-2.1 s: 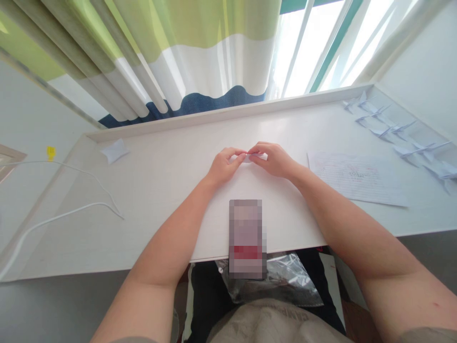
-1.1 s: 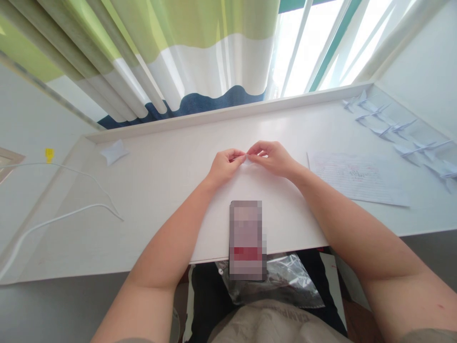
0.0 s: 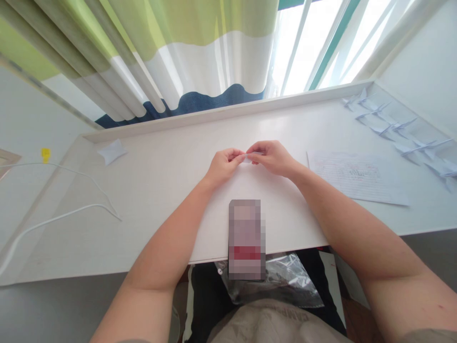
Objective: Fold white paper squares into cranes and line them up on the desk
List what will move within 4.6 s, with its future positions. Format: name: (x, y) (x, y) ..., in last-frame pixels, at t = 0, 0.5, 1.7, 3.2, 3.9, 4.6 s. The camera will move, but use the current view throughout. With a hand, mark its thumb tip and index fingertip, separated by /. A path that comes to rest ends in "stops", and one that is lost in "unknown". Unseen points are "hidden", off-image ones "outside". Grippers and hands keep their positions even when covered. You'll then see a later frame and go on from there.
right hand: (245, 157)/(246, 158) (245, 156)/(247, 157) (247, 154)/(247, 145) (244, 160)/(246, 161) (248, 143)/(248, 152) (244, 152)/(248, 143)

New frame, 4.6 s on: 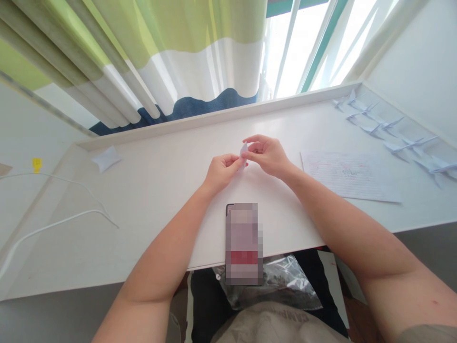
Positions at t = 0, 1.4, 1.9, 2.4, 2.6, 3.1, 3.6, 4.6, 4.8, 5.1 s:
partly folded white paper crane: (244, 154) (243, 155) (242, 154) (238, 154) (236, 153) (239, 159) (241, 162) (241, 163) (240, 161) (243, 158)
left hand: (249, 156)/(245, 165) (248, 157)/(244, 168) (248, 157)/(245, 166) (243, 152)/(242, 160) (243, 152)/(239, 155) (244, 156)/(241, 159) (244, 159)/(241, 157) (244, 161)/(237, 158) stops
right hand: (238, 155)/(242, 146) (237, 155)/(244, 148) (238, 155)/(241, 143) (237, 157)/(240, 151) (238, 155)/(241, 155) (238, 157)/(241, 155) (239, 157)/(243, 155) (241, 160)/(241, 158) (237, 158)/(242, 156) (238, 158)/(243, 145)

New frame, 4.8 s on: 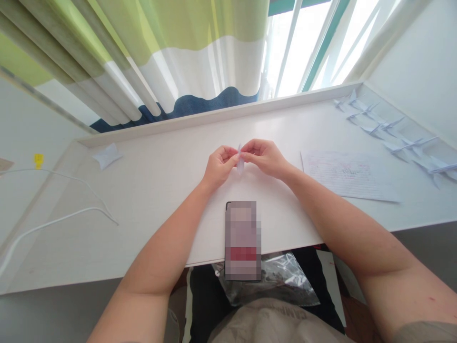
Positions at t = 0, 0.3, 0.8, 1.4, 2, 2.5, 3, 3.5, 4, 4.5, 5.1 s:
partly folded white paper crane: (240, 159) (244, 156) (240, 156) (237, 151) (238, 149) (239, 147) (239, 146) (240, 144) (242, 139) (241, 142) (241, 146)
left hand: (245, 156)/(236, 155) (248, 159)/(235, 154) (247, 158)/(235, 153) (241, 151)/(229, 151) (243, 150)/(234, 153) (245, 151)/(240, 151) stops
right hand: (237, 156)/(242, 155) (238, 156)/(243, 144) (236, 155)/(241, 157) (237, 152)/(243, 150) (235, 152)/(242, 153) (237, 149)/(240, 154) (236, 148)/(240, 151) (237, 145)/(241, 148) (237, 145)/(240, 150) (236, 147)/(240, 151) (236, 146)/(244, 148)

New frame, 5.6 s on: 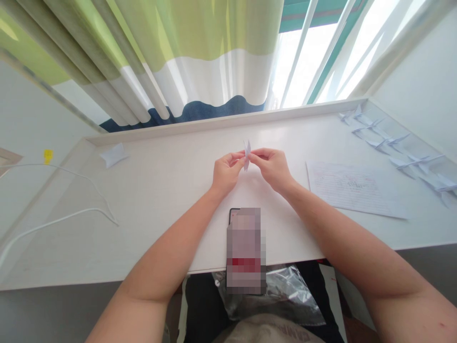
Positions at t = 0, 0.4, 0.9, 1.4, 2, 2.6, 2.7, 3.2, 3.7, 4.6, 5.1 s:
partly folded white paper crane: (247, 154) (248, 151) (250, 149) (247, 150) (246, 155) (245, 157) (245, 159) (241, 159) (239, 160) (240, 163) (241, 166)
left hand: (251, 156)/(247, 158) (250, 156)/(248, 158) (252, 155)/(249, 158) (249, 154)/(245, 156) (249, 152)/(240, 155) (249, 154)/(244, 158) (250, 155)/(243, 161) (247, 152)/(240, 160) (243, 156)/(240, 161) (242, 160)/(237, 165) (243, 163)/(239, 166)
right hand: (243, 154)/(246, 157) (243, 153)/(248, 158) (244, 151)/(255, 156) (242, 153)/(251, 156) (242, 153)/(251, 155) (243, 156)/(246, 157) (243, 157)/(246, 159) (243, 171)/(239, 162) (243, 172)/(238, 167) (242, 175)/(239, 174) (242, 173)/(241, 173)

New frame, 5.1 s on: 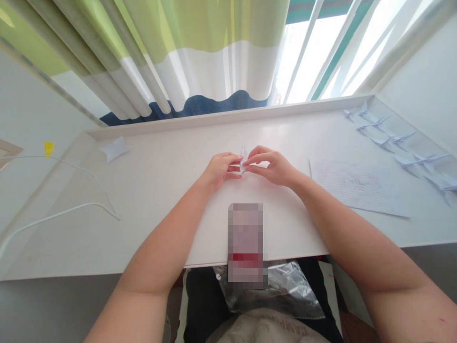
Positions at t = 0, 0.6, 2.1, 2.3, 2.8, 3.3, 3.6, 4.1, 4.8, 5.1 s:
partly folded white paper crane: (243, 162) (250, 155) (248, 146) (249, 147) (250, 149) stops
left hand: (245, 159)/(241, 162) (252, 157)/(248, 154) (249, 156)/(248, 156) (249, 154)/(247, 156) (253, 152)/(245, 150) (255, 152)/(240, 154) (254, 155)/(246, 156) (252, 151)/(243, 151) (254, 150)/(247, 152) (256, 152)/(244, 154)
right hand: (245, 169)/(243, 169) (251, 153)/(253, 157) (253, 154)/(250, 156) (251, 153)/(251, 155) (248, 152)/(253, 150) (252, 150)/(253, 146) (250, 151)/(253, 154) stops

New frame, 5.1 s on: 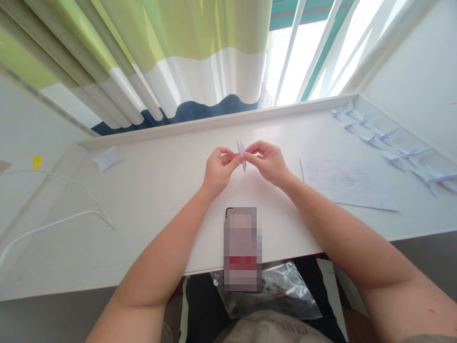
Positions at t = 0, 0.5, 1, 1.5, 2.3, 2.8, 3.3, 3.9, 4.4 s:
right hand: (239, 154)/(245, 156) (239, 156)/(244, 157) (245, 165)/(237, 162) (243, 160)/(241, 161) (238, 157)/(244, 159) (238, 156)/(244, 155) (240, 155)/(244, 155) (242, 161)/(237, 163) (242, 158)/(239, 160)

